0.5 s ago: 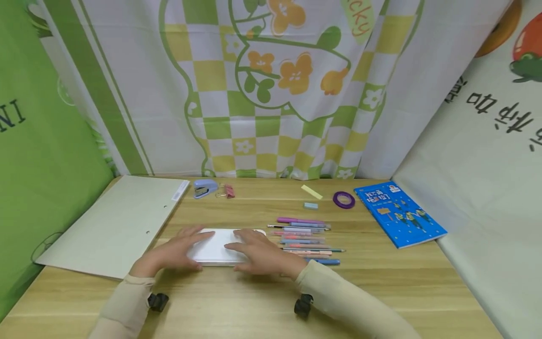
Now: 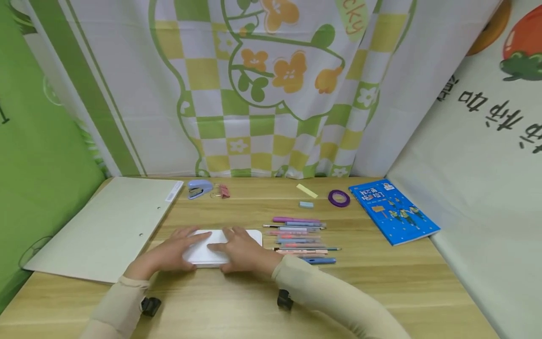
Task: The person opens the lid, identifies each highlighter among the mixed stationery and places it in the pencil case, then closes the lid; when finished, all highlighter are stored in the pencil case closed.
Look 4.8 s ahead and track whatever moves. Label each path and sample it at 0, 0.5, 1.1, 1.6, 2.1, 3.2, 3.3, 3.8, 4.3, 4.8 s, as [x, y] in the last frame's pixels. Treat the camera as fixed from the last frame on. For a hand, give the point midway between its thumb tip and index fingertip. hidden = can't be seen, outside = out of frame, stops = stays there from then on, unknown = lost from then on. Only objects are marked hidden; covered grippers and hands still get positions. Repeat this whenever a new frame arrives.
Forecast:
white pencil case: [222, 248] [222, 248] [222, 249] [221, 248] [223, 233] stops
slim blue highlighter: [304, 224] [304, 224] [304, 224] [304, 224] [304, 224] [304, 224] [304, 224] [304, 224] [302, 223] [282, 222]
left hand: [207, 248] [207, 248] [204, 245] [194, 237] stops
right hand: [219, 255] [219, 255] [226, 251] [243, 240] [261, 200] [307, 214] [310, 218] [316, 222] [316, 222] [294, 222]

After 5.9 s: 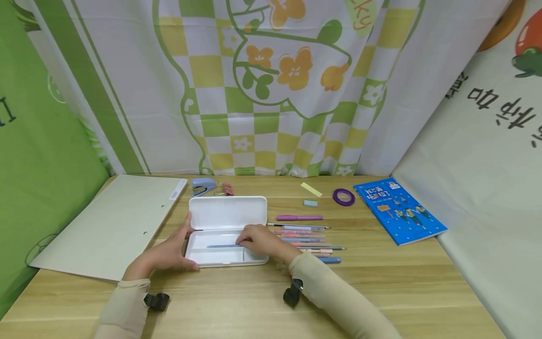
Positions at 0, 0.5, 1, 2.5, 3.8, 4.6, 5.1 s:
lavender highlighter: [303, 228] [303, 228] [303, 228] [294, 220] [230, 242] stops
right hand: [243, 243] [253, 235] [305, 223] [305, 222] [243, 239] [287, 225] [303, 229]

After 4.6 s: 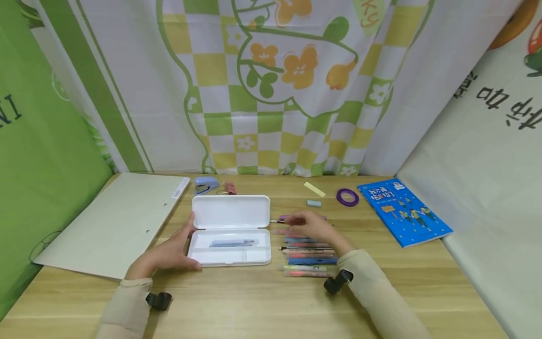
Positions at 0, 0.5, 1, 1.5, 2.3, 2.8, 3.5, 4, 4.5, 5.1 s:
pink highlighter: [292, 232] [292, 232] [296, 231] [288, 224] [231, 234] [234, 239] stops
orange highlighter with gray barrel: [306, 236] [306, 236] [306, 236] [306, 236] [306, 236] [306, 236] [306, 236] [306, 236] [305, 236] [285, 229]
right hand: [290, 225] [306, 229] [307, 229] [298, 226] [247, 232] [248, 235] [287, 227] [311, 232] [313, 233] [291, 228]

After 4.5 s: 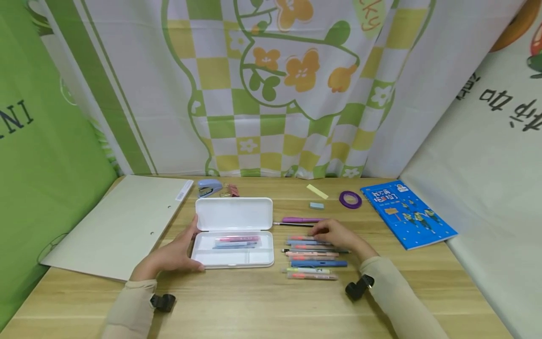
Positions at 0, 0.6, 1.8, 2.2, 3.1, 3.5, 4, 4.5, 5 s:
orange highlighter with gray barrel: [307, 238] [287, 231] [237, 244] stops
light blue highlighter: [307, 242] [307, 242] [307, 242] [307, 242] [307, 242] [306, 239] [274, 233] [219, 255] [219, 262]
right hand: [315, 235] [294, 230] [246, 240] [270, 229] [317, 239] [318, 237] [287, 232] [237, 251] [231, 258]

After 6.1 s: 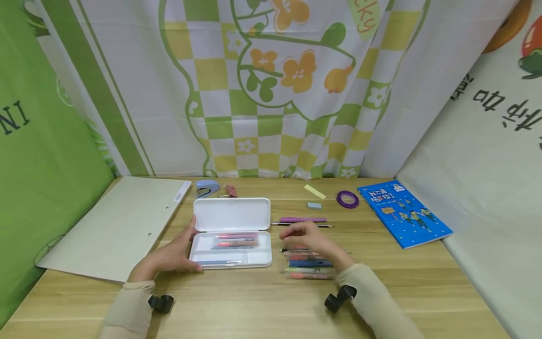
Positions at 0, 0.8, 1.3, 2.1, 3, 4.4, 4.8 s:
coral highlighter with gray barrel: [309, 247] [309, 247] [308, 246] [249, 240] [218, 258] stops
right hand: [286, 238] [318, 243] [318, 243] [264, 239] [228, 254] [313, 247] [314, 251]

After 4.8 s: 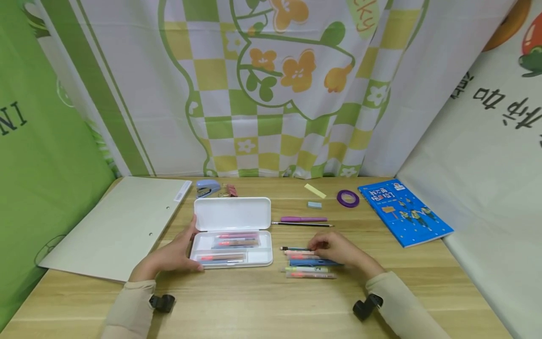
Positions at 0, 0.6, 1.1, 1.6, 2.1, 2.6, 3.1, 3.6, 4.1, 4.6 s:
pale peach highlighter: [307, 252] [307, 253] [291, 232] [239, 235] stops
right hand: [314, 250] [313, 250] [298, 231] [250, 233] [242, 235] [249, 232] [287, 238] [312, 251] stops

